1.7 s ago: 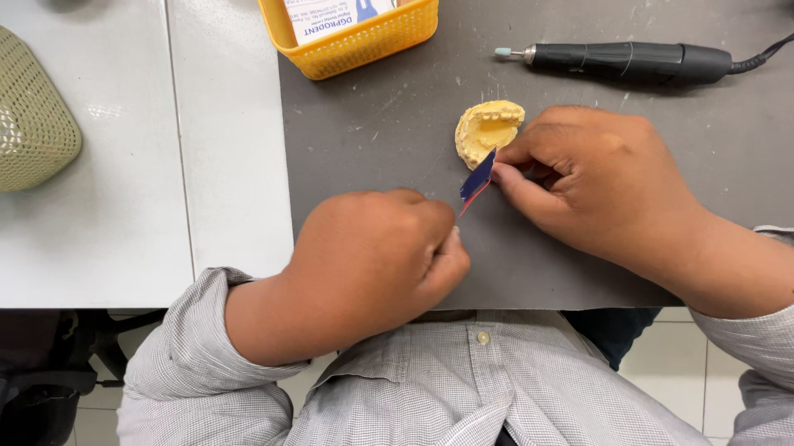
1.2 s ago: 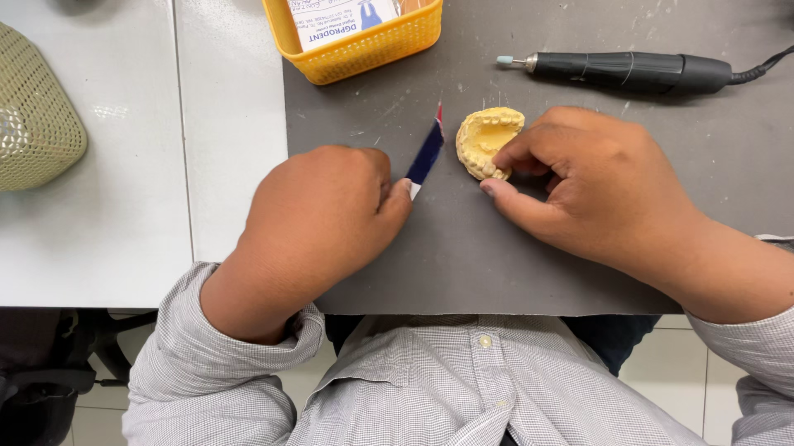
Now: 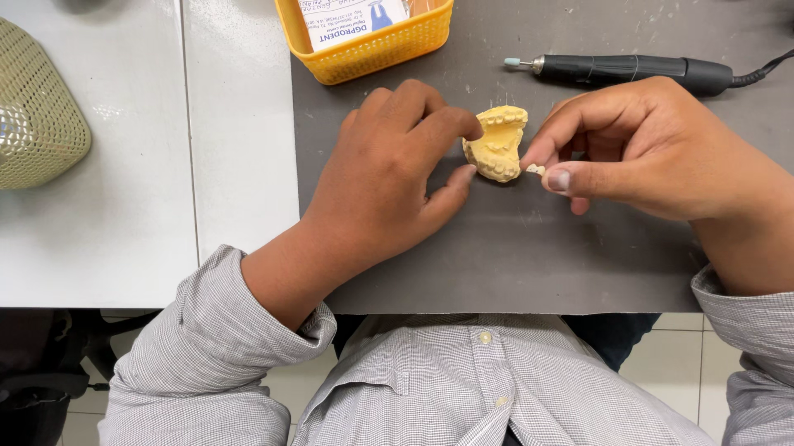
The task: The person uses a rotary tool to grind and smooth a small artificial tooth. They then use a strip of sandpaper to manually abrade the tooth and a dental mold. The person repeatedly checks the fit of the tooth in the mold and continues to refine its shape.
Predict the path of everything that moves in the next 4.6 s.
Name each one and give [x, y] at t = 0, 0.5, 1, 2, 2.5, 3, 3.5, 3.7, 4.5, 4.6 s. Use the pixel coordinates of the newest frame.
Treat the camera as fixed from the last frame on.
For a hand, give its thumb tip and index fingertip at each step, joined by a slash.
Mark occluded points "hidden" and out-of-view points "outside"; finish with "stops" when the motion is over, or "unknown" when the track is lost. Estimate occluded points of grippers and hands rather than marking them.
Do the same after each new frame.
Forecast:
small artificial tooth: [536, 168] [539, 132] [545, 129] [564, 158] stops
long blue and red paper strip with white end: [428, 145] [423, 133] [424, 140] [426, 155] [437, 42] outside outside outside outside hidden
short blue and red paper piece: hidden hidden hidden [552, 116] [578, 97] [592, 84] [618, 46] [618, 87] [510, 132] [498, 119]
yellow plastic basket with papers: [365, 28] [365, 28] [365, 28] [365, 28] [365, 28] [365, 28] [365, 28] outside outside outside
left hand: [463, 174]/[469, 135] [433, 143]/[410, 101] [418, 141]/[412, 101] [419, 98]/[406, 16] outside outside outside [392, 32]/outside [505, 149]/[490, 150] [485, 142]/[468, 142]
right hand: [555, 179]/[535, 165] [548, 144]/[548, 119] [552, 140]/[556, 104] [562, 128]/[571, 120] [599, 110]/[598, 95] [615, 105]/[620, 86] [638, 65]/[644, 49] [635, 72]/[654, 66] [545, 164]/[579, 62] [540, 181]/[546, 72]

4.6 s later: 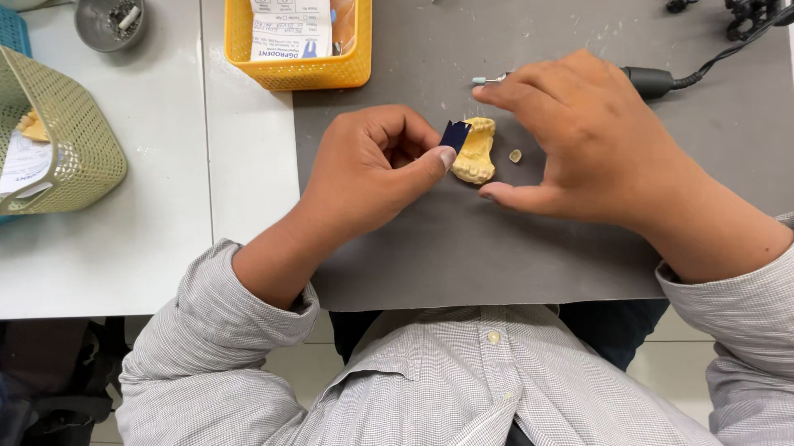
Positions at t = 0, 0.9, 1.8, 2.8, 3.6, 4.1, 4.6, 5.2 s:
small artificial tooth: [515, 156] [515, 156] [515, 156] [503, 151] [518, 155] [511, 168] [505, 181] [443, 146]
short blue and red paper piece: [454, 139] [474, 140] [549, 41] [537, 44] [549, 37] [543, 38] [524, 79] [507, 100]
left hand: [445, 157]/[434, 159] [466, 161]/[440, 145] [461, 169]/[449, 78] [489, 155]/[512, 146] [500, 161]/[513, 152] [488, 194]/[486, 191] [496, 192]/[480, 171] [433, 156]/[422, 143]
right hand: [495, 186]/[478, 95] [498, 175]/[493, 163] [557, 62]/[574, 69] [555, 64]/[561, 63] [572, 64]/[580, 62] [573, 65]/[578, 66] [561, 70]/[572, 67] [513, 119]/[538, 109]

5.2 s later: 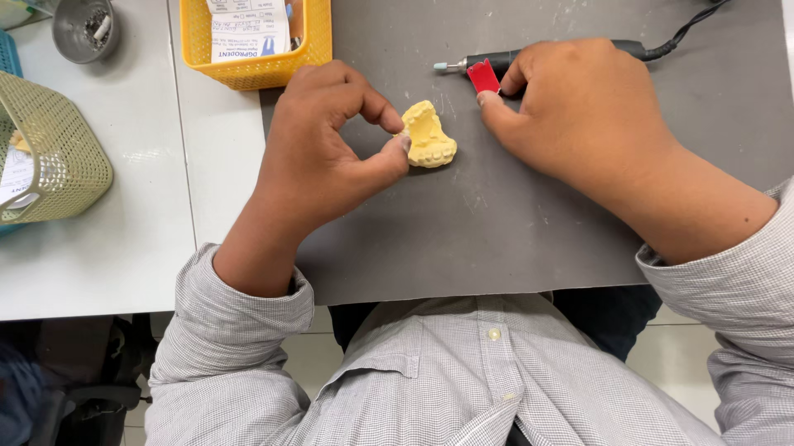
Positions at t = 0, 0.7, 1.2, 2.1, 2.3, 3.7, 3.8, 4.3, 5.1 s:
yellow dental mold: [427, 136] [433, 122] [429, 125] [428, 127] [428, 128] [426, 127] [424, 128] [412, 125] [414, 131]
small artificial tooth: [404, 134] [436, 137] [433, 138] [440, 133] [443, 137] [434, 127] [433, 128] [426, 139] [428, 135]
short blue and red paper piece: [484, 78] [479, 117] [499, 118] [479, 119] [470, 128] [463, 127] [461, 132] [453, 138] [452, 139]
left hand: [401, 144]/[387, 132] [434, 147]/[420, 133] [432, 147]/[418, 134] [441, 145]/[428, 138] [440, 148]/[428, 141] [435, 142]/[418, 126] [434, 141]/[419, 125] [430, 148]/[410, 142] [431, 148]/[415, 136]
right hand: [488, 99]/[515, 86] [506, 116]/[503, 105] [525, 113]/[527, 90] [499, 129]/[496, 109] [494, 137]/[498, 121] [487, 139]/[497, 137] [485, 144]/[496, 141] [471, 152]/[491, 151] [473, 154]/[489, 153]

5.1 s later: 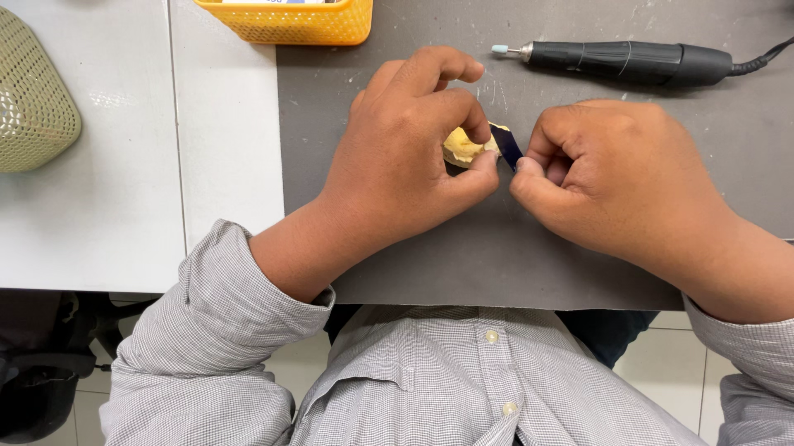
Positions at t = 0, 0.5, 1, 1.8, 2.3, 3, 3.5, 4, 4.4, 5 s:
yellow dental mold: [471, 139] [475, 141] [476, 140] [476, 142] [479, 140] [503, 142] [508, 147] [507, 148] [485, 148] [477, 143]
small artificial tooth: [490, 147] [493, 148] [495, 146] [492, 147] [492, 153] [498, 150] [507, 148] [508, 145] [497, 144] [491, 136]
short blue and red paper piece: [506, 146] [507, 150] [506, 147] [506, 149] [517, 135] [521, 133] [524, 143] [526, 144] [520, 150] [518, 150]
left hand: [485, 158]/[469, 143] [488, 159]/[473, 144] [487, 156]/[469, 153] [485, 158]/[467, 154] [486, 163]/[471, 154] [493, 162]/[487, 121] [498, 164]/[491, 123] [502, 160]/[498, 124] [492, 161]/[484, 129] [486, 150]/[468, 130]
right hand: [530, 168]/[547, 168] [530, 166]/[551, 169] [529, 167]/[547, 168] [521, 169]/[546, 172] [533, 157]/[553, 152] [535, 152]/[555, 150] [542, 157]/[567, 162] [548, 156]/[569, 166] [538, 165]/[565, 170] [532, 168]/[562, 178]

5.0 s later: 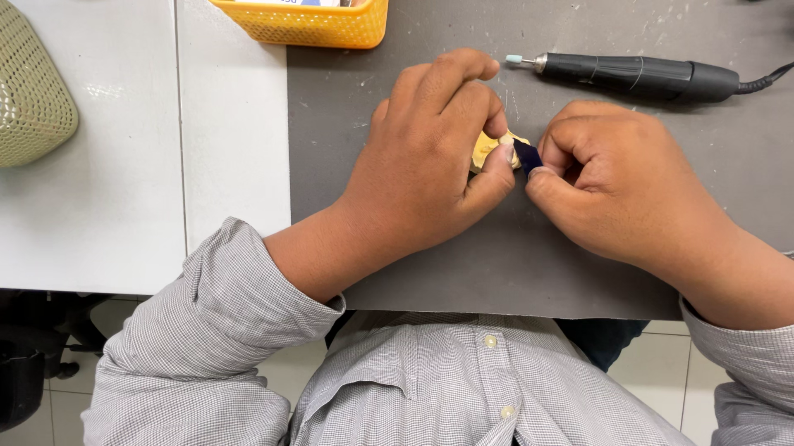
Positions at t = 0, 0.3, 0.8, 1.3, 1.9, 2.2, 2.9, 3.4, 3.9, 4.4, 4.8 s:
yellow dental mold: [493, 147] [496, 152] [505, 159] [504, 160] [504, 158] [498, 154] [494, 148] [497, 148] [501, 147] [502, 150] [507, 149]
small artificial tooth: [506, 141] [507, 151] [514, 160] [514, 161] [514, 159] [510, 154] [513, 159] [513, 159] [514, 160] [506, 154] [514, 156]
short blue and red paper piece: [527, 156] [525, 158] [526, 163] [527, 161] [528, 160] [528, 159] [526, 163] [532, 185] [559, 129] [574, 146] [574, 146]
black rotary tool: [633, 76] [633, 76] [633, 76] [633, 76] [633, 76] [633, 76] [633, 76] [633, 76] [633, 76] [645, 79] [682, 72]
left hand: [500, 155]/[484, 134] [502, 161]/[491, 138] [506, 171]/[497, 150] [505, 169]/[498, 151] [508, 170]/[499, 151] [500, 187]/[500, 142] [506, 171]/[497, 157] [506, 171]/[500, 154] [504, 174]/[499, 156] [499, 165]/[496, 150] [506, 166]/[504, 150]
right hand: [540, 173]/[569, 184] [537, 177]/[567, 182] [536, 180]/[561, 185] [538, 181]/[564, 187] [537, 184]/[562, 184] [534, 188]/[559, 179] [535, 184]/[555, 180] [541, 198]/[569, 199] [564, 150]/[600, 134] [587, 95]/[606, 33] [567, 147]/[582, 100]

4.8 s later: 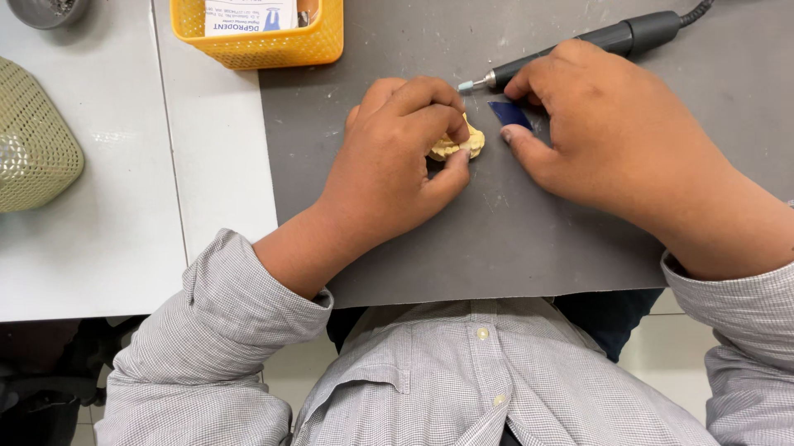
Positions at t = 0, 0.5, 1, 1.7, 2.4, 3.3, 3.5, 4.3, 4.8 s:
yellow dental mold: [458, 141] [460, 144] [466, 134] [463, 138] [464, 144] [433, 155] stops
black rotary tool: [581, 52] [562, 63] [562, 63] [562, 63] [562, 63] [562, 63] [554, 94] [567, 65] [567, 67]
left hand: [459, 157]/[454, 142] [440, 176]/[455, 142] [454, 167]/[459, 124] [459, 175]/[450, 155] [451, 151]/[453, 143] [421, 159]/[428, 140] [416, 142]/[420, 135] [403, 116]/[400, 116] [410, 114]/[410, 118]
right hand: [513, 134]/[520, 92] [502, 171]/[488, 121] [491, 143]/[495, 112] [490, 138]/[484, 140] [486, 136]/[485, 138] [500, 155]/[478, 144] [548, 117]/[528, 84] [530, 71]/[532, 45] [534, 73]/[530, 41]

